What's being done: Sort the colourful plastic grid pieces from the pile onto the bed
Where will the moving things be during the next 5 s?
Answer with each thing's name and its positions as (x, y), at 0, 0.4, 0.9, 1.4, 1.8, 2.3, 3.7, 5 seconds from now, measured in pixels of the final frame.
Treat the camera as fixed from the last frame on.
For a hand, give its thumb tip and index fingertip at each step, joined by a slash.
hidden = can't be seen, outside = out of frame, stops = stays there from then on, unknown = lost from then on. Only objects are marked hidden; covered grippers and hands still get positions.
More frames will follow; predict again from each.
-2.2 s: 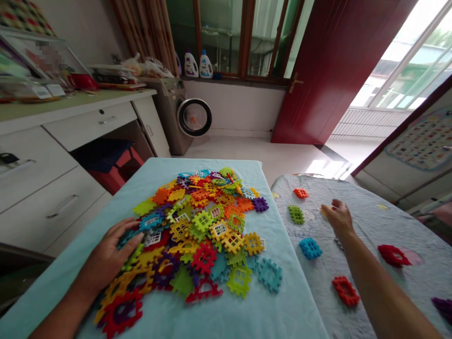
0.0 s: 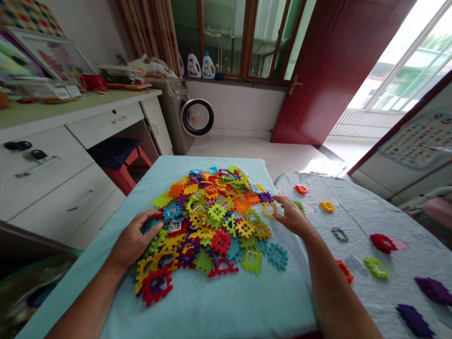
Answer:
yellow grid piece with white window: (269, 210) (270, 212) (300, 206) (316, 205) (326, 204) stops
right hand: (274, 214)/(269, 199) (269, 219)/(269, 205) (296, 211)/(298, 204) unknown

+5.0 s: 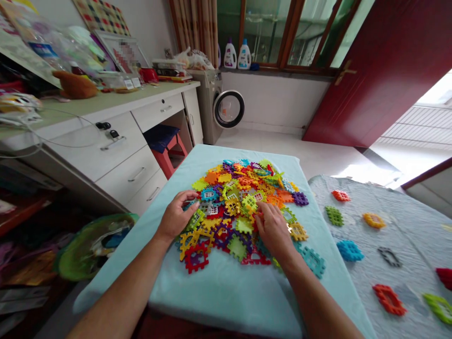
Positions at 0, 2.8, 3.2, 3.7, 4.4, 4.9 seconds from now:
right hand: (257, 213)/(253, 205) (364, 220)/(375, 219) (366, 214)/(379, 212) (291, 185)/(285, 184) (264, 179)/(261, 181) (265, 184)/(263, 184)

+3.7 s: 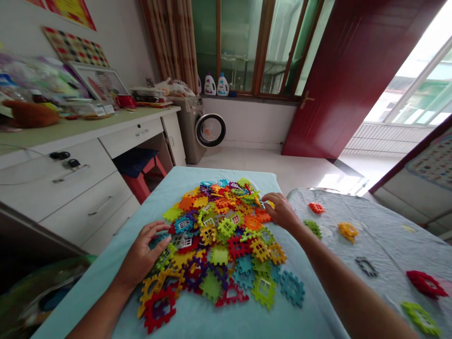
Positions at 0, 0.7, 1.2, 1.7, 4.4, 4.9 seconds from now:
yellow grid piece: hidden hidden hidden hidden (367, 228) (356, 230)
right hand: (266, 204)/(261, 203) (241, 199)/(239, 201) (240, 206)/(239, 205) (247, 223)/(234, 210) (365, 231)/(370, 236) (351, 231)/(355, 233)

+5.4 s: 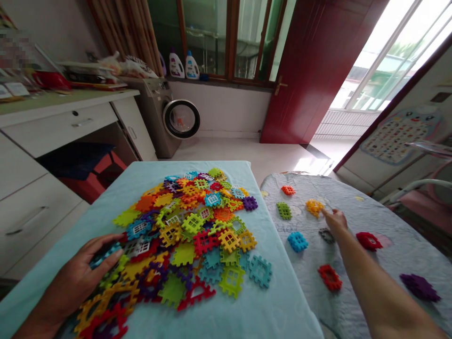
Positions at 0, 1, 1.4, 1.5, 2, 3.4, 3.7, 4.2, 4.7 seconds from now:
light blue grid piece: (106, 255) (107, 254) (91, 251) (89, 250) hidden (99, 261) (101, 261) (103, 258) (104, 258)
left hand: (119, 249)/(123, 238) (122, 250)/(126, 239) (109, 245)/(113, 238) (105, 244)/(110, 238) (101, 248)/(119, 237) (95, 243)/(113, 236) (99, 243)/(114, 235) (102, 244)/(114, 236) (105, 244)/(115, 237)
right hand: (321, 209)/(328, 211) (269, 217)/(267, 207) (208, 256)/(203, 237) (206, 249)/(202, 238) (200, 230)/(194, 230) (216, 212)/(216, 208) (223, 214)/(223, 204) (221, 218)/(227, 209) (224, 212)/(228, 197)

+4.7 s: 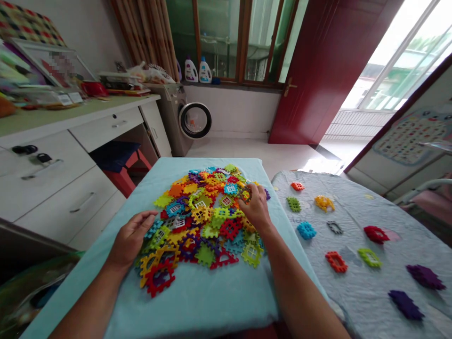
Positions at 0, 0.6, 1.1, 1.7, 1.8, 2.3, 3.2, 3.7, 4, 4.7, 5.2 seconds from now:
grey grid piece: (247, 191) (328, 221) (334, 225) stops
yellow four-pane grid piece: (249, 223) (249, 223) (249, 223) (249, 223) (250, 223) (241, 223) (240, 217) (242, 208) (241, 208) (211, 226) (211, 226)
left hand: (155, 216)/(157, 214) (157, 218)/(158, 216) (159, 217)/(159, 215) (163, 221)/(161, 216) (164, 222)/(162, 216) (165, 221)/(162, 216) (159, 217)/(159, 215) (159, 218)/(160, 215) (160, 218)/(161, 216) (166, 221)/(165, 216) (167, 221)/(166, 216)
right hand: (242, 199)/(245, 187) (322, 223)/(326, 216) (330, 225)/(335, 221) (253, 233)/(250, 217) (247, 235)/(247, 221) (236, 224)/(232, 218) (236, 216)/(236, 216) (252, 202)/(248, 208) (241, 211)/(237, 208) (250, 207)/(249, 198) (248, 211)/(242, 206)

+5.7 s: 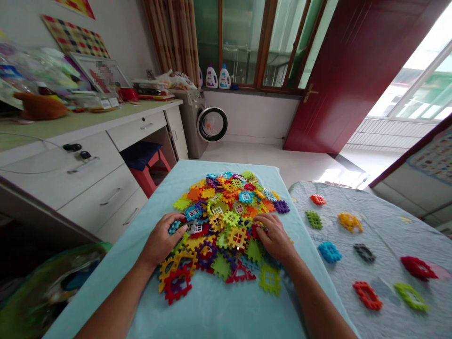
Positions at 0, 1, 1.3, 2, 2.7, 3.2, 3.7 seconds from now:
orange grid piece: hidden (253, 214) (253, 214) (258, 216) (260, 216) (264, 214) (283, 215)
left hand: (186, 225)/(185, 219) (186, 225)/(184, 219) (186, 225)/(184, 219) (186, 225)/(184, 219) (185, 226)/(184, 219) (184, 224)/(182, 218) (178, 221)/(175, 217)
right hand: (258, 226)/(252, 222) (254, 222)/(254, 215) (264, 214)/(264, 213) (265, 226)/(258, 211) (267, 231)/(254, 216) (263, 222)/(259, 207) (271, 223)/(274, 207)

